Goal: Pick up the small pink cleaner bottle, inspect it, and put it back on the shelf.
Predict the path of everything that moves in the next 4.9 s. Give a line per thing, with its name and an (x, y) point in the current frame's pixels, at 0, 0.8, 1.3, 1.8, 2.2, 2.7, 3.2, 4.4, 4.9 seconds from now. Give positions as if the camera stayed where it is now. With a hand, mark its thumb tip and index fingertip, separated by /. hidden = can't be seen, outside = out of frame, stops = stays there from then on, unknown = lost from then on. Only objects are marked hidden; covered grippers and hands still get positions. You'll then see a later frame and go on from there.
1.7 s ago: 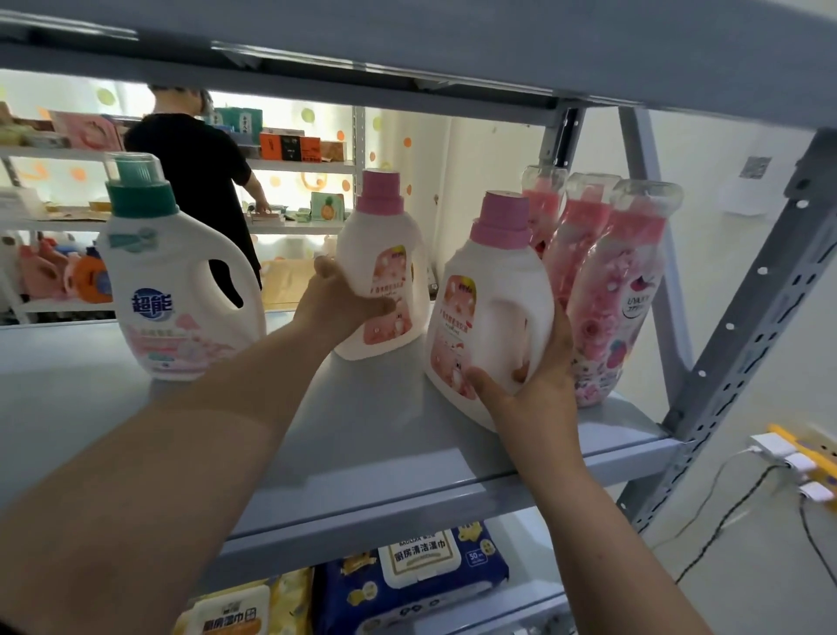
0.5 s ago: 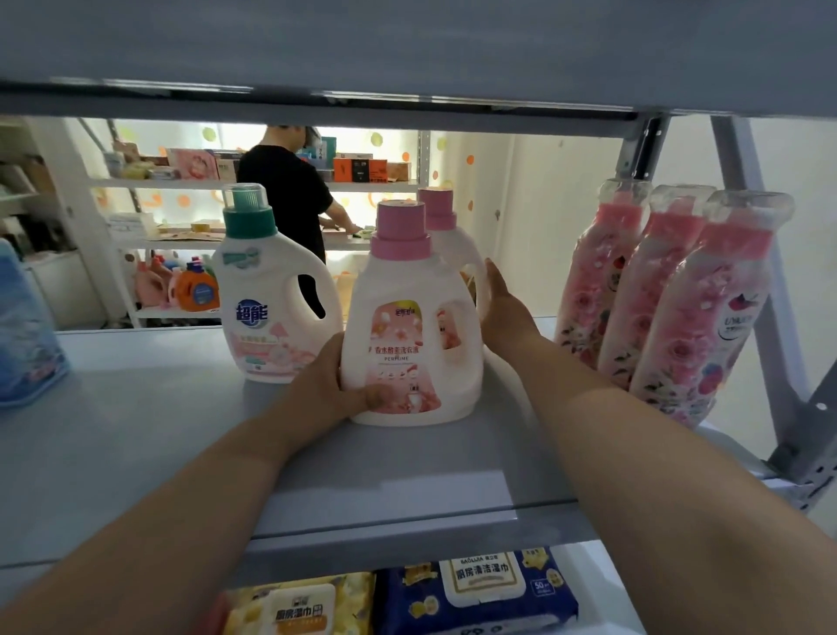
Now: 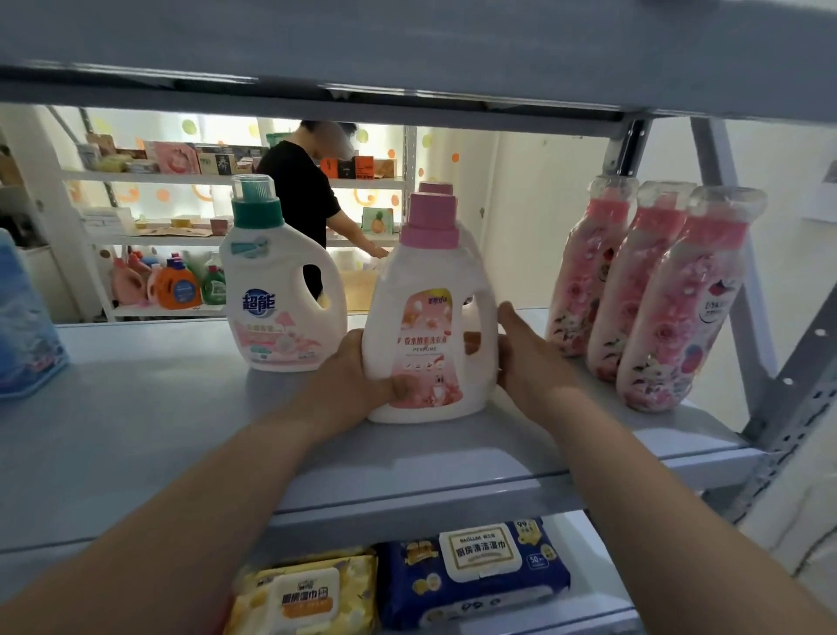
white detergent jug with pink cap: (429, 318) (263, 516) outside outside outside outside outside (277, 611) (447, 349)
left hand: (428, 382)/(389, 336) (116, 567)/(181, 464) unknown
right hand: (495, 304)/(470, 318) (370, 525)/(309, 497) outside/(286, 616) outside outside outside outside outside/(451, 544) (523, 382)/(529, 312)

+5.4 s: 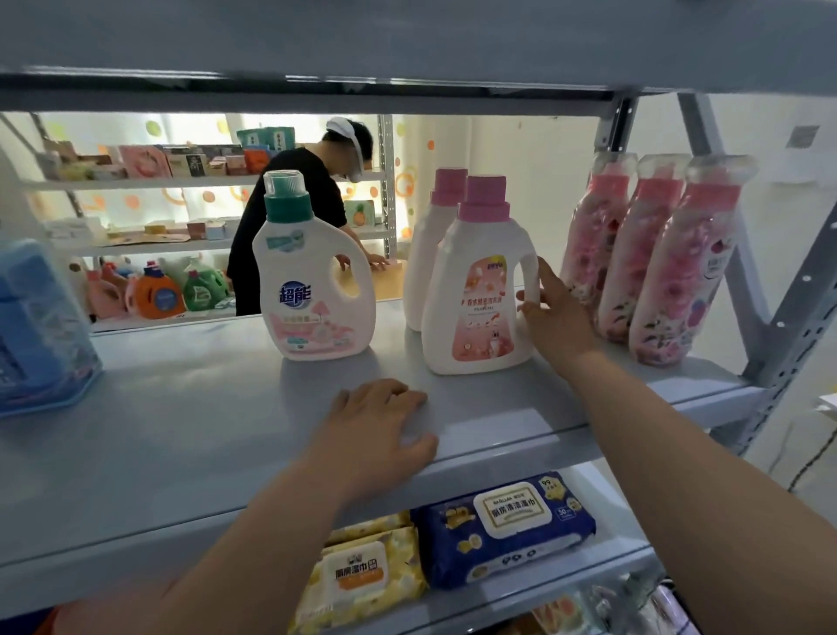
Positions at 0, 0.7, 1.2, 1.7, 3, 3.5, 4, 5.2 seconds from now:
small pink floral cleaner bottle: (687, 263) (687, 263) (687, 263) (686, 265) outside outside outside outside
left hand: (431, 434)/(426, 392) (471, 462)/(481, 412) (621, 433)/(625, 388) (627, 422)/(626, 381) outside outside outside outside
right hand: (534, 302)/(523, 255) (560, 410)/(560, 396) (647, 356)/(682, 332) (635, 331)/(695, 296) outside outside outside outside

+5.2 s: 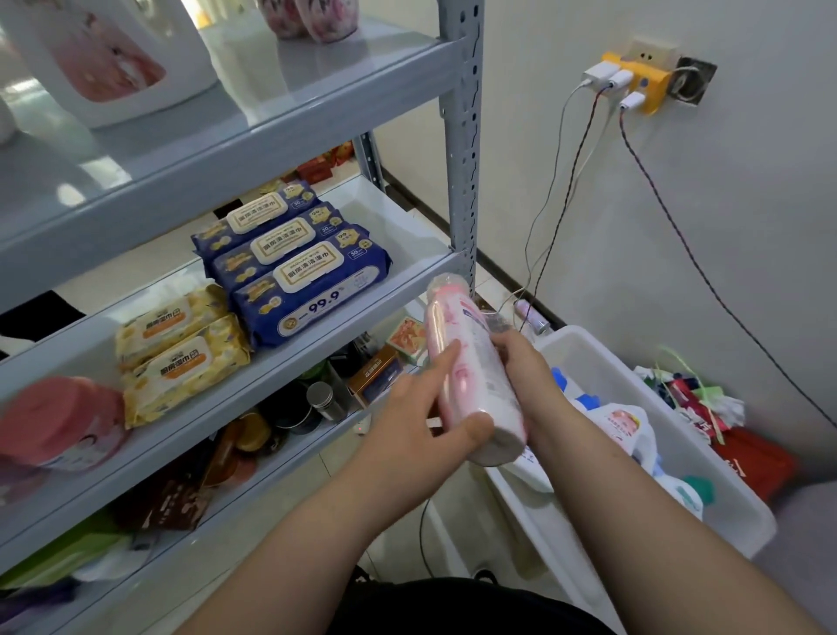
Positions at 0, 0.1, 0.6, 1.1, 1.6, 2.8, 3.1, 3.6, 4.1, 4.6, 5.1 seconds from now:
small pink floral cleaner bottle: (472, 371) (474, 370) (471, 357) (460, 316) (409, 101) outside outside outside outside outside outside
small pink floral cleaner bottle: (328, 16) (328, 16) (328, 16) (328, 16) (328, 16) outside outside outside outside outside (253, 101)
left hand: (482, 409)/(456, 328) (490, 413)/(469, 333) (468, 383)/(440, 348) (461, 380)/(463, 349) (343, 202)/(357, 168) outside outside outside outside (274, 2)/outside (222, 132)/(223, 100)
right hand: (485, 348)/(468, 360) (487, 355)/(471, 370) (480, 329)/(476, 317) (464, 298)/(488, 245) (377, 115)/(385, 74) outside outside outside outside (323, 14)/outside (320, 106)/(281, 105)

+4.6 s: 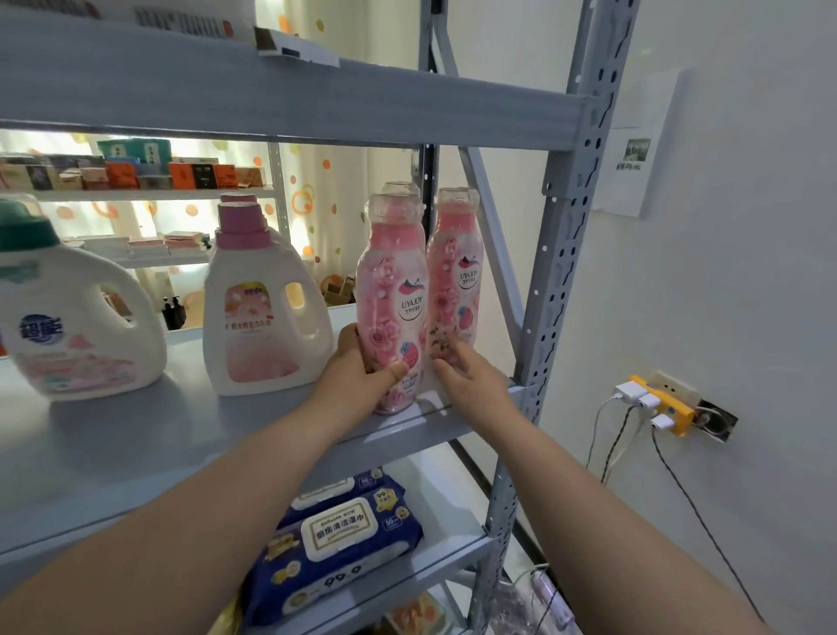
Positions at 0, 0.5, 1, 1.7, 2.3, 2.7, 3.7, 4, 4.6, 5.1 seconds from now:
small pink floral cleaner bottle: (392, 305) (379, 468) (405, 632) outside outside outside outside outside outside outside
left hand: (404, 359)/(377, 331) (355, 507)/(363, 475) (367, 608)/(417, 619) outside outside outside outside outside outside outside
right hand: (433, 359)/(438, 339) (432, 476)/(400, 466) (400, 624)/(388, 556) outside outside outside outside outside outside outside

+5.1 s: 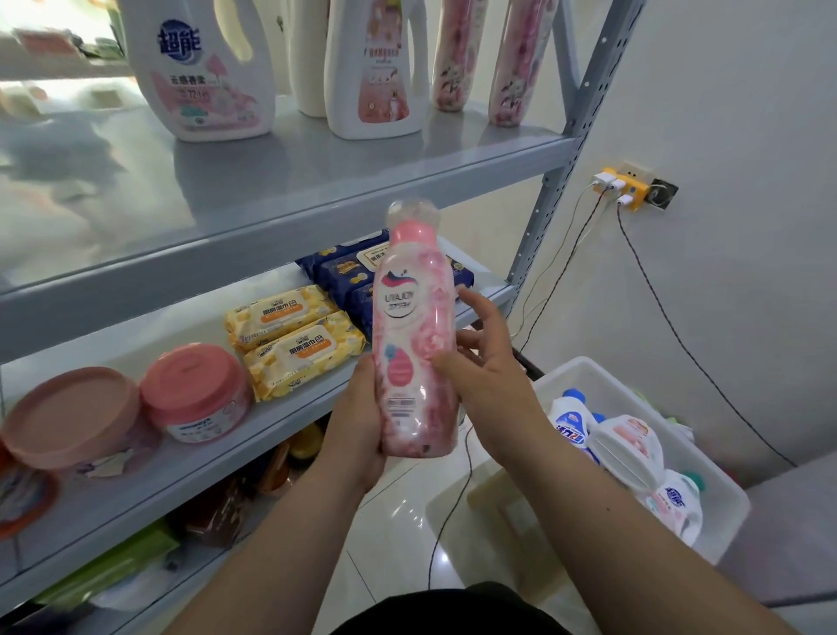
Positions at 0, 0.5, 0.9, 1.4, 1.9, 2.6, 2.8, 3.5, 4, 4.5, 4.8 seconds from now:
small pink floral cleaner bottle: (415, 335) (496, 273) (543, 161) (596, 3) (584, 16) (555, 13) (552, 15) (536, 17) (509, 100) stops
small pink floral cleaner bottle: (458, 50) (458, 50) (458, 50) (458, 50) outside (469, 12) (467, 15) (483, 28) (506, 35) (506, 186) (490, 295)
left hand: (364, 350)/(391, 353) (480, 312)/(499, 284) (539, 235)/(532, 169) (540, 89)/(545, 57) (480, 57)/(440, 20) (478, 57)/(437, 46) (480, 60)/(438, 46) (492, 82)/(454, 54) (503, 100)/(481, 55) (494, 212)/(486, 191) (491, 281)/(513, 326)
right hand: (428, 356)/(451, 296) (525, 281)/(471, 283) (551, 167)/(506, 191) (544, 51)/outside (542, 63)/(608, 9) (512, 61)/(574, 10) (510, 60)/(568, 12) (494, 59)/(546, 20) (531, 74)/(518, 72) (519, 202)/(490, 189) (499, 263)/(478, 283)

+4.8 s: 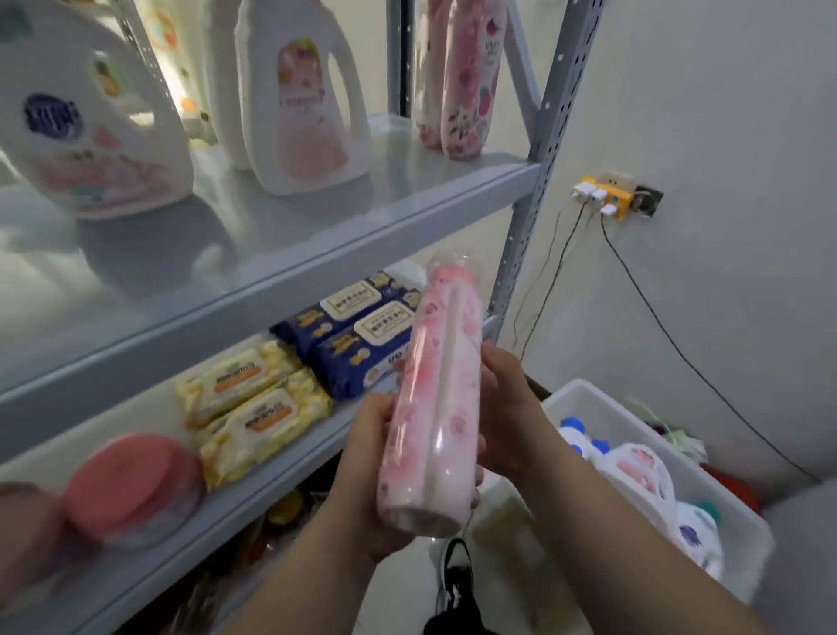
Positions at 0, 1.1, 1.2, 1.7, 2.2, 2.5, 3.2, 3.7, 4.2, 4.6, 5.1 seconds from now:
small pink floral cleaner bottle: (434, 395) (391, 440) (389, 443) (389, 457) (375, 482) (353, 468) (369, 447) (337, 459) (450, 334) (467, 130) (431, 24)
left hand: (432, 383)/(472, 417) (370, 448)/(424, 468) (366, 452)/(432, 470) (388, 462)/(365, 427) (393, 493)/(362, 443) (341, 485)/(313, 463) (342, 452)/(356, 454) (332, 483)/(354, 478) (461, 399)/(420, 320) (501, 190)/(454, 157) (454, 77)/(422, 59)
right hand: (450, 340)/(429, 365) (440, 372)/(428, 364) (440, 372)/(428, 357) (397, 440)/(398, 423) (400, 452)/(366, 467) (356, 465)/(378, 423) (349, 420)/(381, 387) (384, 406)/(377, 369) (475, 298)/(414, 311) (480, 107)/(460, 132) (468, 38)/(486, 22)

